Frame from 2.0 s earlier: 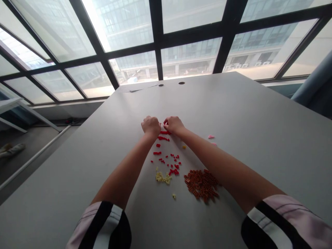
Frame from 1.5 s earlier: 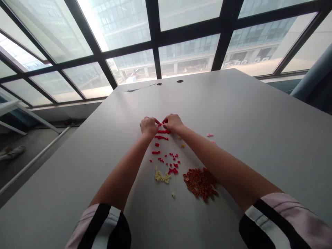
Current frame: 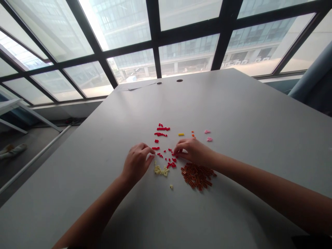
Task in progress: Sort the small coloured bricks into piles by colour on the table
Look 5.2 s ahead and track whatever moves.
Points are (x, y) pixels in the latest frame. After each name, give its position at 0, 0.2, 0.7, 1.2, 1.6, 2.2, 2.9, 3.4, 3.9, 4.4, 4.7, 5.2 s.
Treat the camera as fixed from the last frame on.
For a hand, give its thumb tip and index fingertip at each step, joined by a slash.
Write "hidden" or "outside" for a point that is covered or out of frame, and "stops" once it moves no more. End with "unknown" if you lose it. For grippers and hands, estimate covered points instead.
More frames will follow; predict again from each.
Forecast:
red bricks: (166, 151) (166, 151) (166, 151) (166, 151) (166, 151) (166, 151) (166, 151) (166, 151) (168, 159) (167, 158) stops
left hand: (153, 155)/(155, 154) (151, 156)/(154, 154) (149, 155)/(152, 155) (152, 155)/(152, 156) (153, 155)/(153, 154) (155, 155)/(156, 155) (150, 157)/(153, 156) (157, 156)/(157, 156) (160, 157)/(161, 154) (156, 158)/(157, 156) stops
right hand: (177, 154)/(174, 156) (179, 155)/(175, 157) (175, 153)/(169, 154) (166, 151)/(164, 154) (166, 152)/(165, 153) (167, 153)/(165, 154) (171, 149)/(166, 148) (174, 165)/(164, 152) (171, 157)/(164, 155) (168, 156)/(165, 157) (167, 160)/(161, 156) (177, 157)/(170, 152)

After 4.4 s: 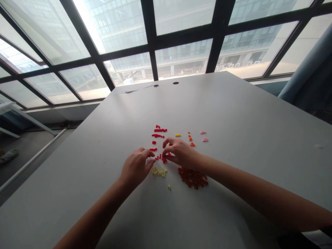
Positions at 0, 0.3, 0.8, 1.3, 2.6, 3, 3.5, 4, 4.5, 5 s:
left hand: (154, 159)/(154, 158) (154, 159)/(156, 158) (154, 159)/(157, 158) (155, 159)/(158, 156) (150, 156)/(151, 156) (149, 156)/(151, 156) (149, 156)/(151, 156) (149, 156)/(151, 156) (147, 155)/(149, 150) (152, 153)/(154, 150)
right hand: (165, 157)/(163, 158) (165, 161)/(159, 158) (175, 158)/(168, 153) (170, 158)/(165, 152) (165, 158)/(160, 156) (168, 157)/(163, 152) (173, 157)/(167, 155) (171, 155)/(165, 152) (165, 161)/(163, 150) (163, 158)/(160, 151)

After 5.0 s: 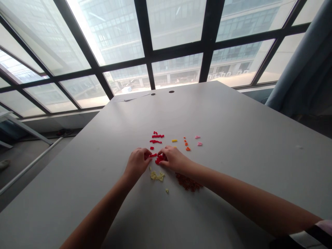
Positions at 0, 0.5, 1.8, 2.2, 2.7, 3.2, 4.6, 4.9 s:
red bricks: (159, 158) (158, 157) (155, 147) (155, 146) (157, 147) (156, 148) (157, 147) (157, 146)
left hand: (149, 158)/(151, 155) (150, 154)/(152, 148) (155, 160)/(151, 150) (157, 153)/(151, 142) (154, 154)/(151, 146) (149, 161)/(150, 160) (161, 154)/(154, 140) (158, 150)/(152, 140)
right hand: (160, 163)/(158, 157) (160, 162)/(157, 155) (159, 141)/(151, 141) (162, 144)/(155, 147) (163, 145)/(154, 147) (168, 191)/(163, 184) (174, 148)/(172, 141) (175, 141)/(170, 141)

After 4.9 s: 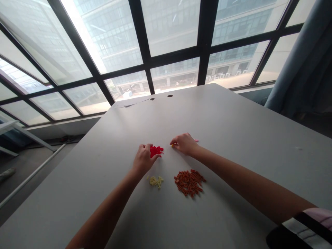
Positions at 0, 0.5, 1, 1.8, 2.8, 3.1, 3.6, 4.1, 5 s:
orange bricks: hidden (186, 149) (185, 147) (186, 146) (186, 146) (186, 146) (186, 146) (198, 149) (229, 157)
pink bricks: (197, 141) (197, 141) (197, 141) (197, 141) (197, 141) (221, 144) stops
left hand: (158, 155)/(152, 145) (163, 153)/(157, 143) (161, 154)/(157, 146) (158, 167)/(156, 160) (158, 170)/(153, 162) (157, 171)/(151, 163) (155, 173)/(150, 164) (153, 172)/(149, 165) (155, 172)/(152, 169)
right hand: (174, 145)/(170, 145) (187, 153)/(181, 143) (183, 152)/(178, 145) (196, 148)/(191, 142) (222, 136)/(215, 135) (218, 148)/(213, 140) (213, 141)/(212, 136) (185, 150)/(181, 148) (231, 160)/(225, 155)

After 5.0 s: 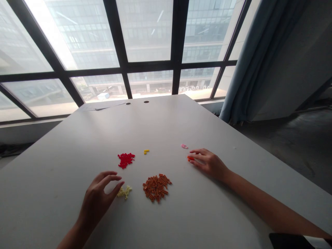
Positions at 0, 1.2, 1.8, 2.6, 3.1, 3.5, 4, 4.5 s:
red bricks: (126, 160) (126, 160) (126, 160) (126, 160) (125, 160) (126, 159) (148, 145) (151, 142)
bright yellow bricks: (146, 151) hidden (196, 172) hidden hidden hidden hidden (197, 172)
left hand: (122, 182)/(120, 179) (119, 183)/(118, 182) (123, 185)/(121, 183) (124, 172)/(118, 158) (116, 161)/(114, 154) (113, 169)/(113, 166) (117, 172)/(117, 170) (118, 174)/(117, 172)
right hand: (192, 161)/(188, 157) (165, 165)/(161, 167) (200, 172)/(193, 169) (152, 163)/(148, 156) (123, 168)/(121, 154) (123, 162)/(116, 163) (143, 147)/(140, 148) (147, 143)/(143, 142)

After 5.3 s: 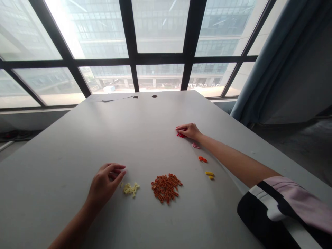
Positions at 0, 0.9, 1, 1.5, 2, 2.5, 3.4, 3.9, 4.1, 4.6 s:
brown bricks: (166, 187) (166, 187) (166, 187) (164, 190) (173, 191) (179, 184) (177, 180) (176, 164) (175, 160) (177, 160)
right hand: (179, 130)/(177, 129) (178, 132)/(174, 133) (179, 130)/(174, 132) (152, 199)/(144, 186) (164, 192)/(156, 188) (141, 204)/(138, 196) (165, 181)/(158, 176) (168, 162)/(162, 159) (167, 158)/(161, 156) (185, 147)/(180, 146)

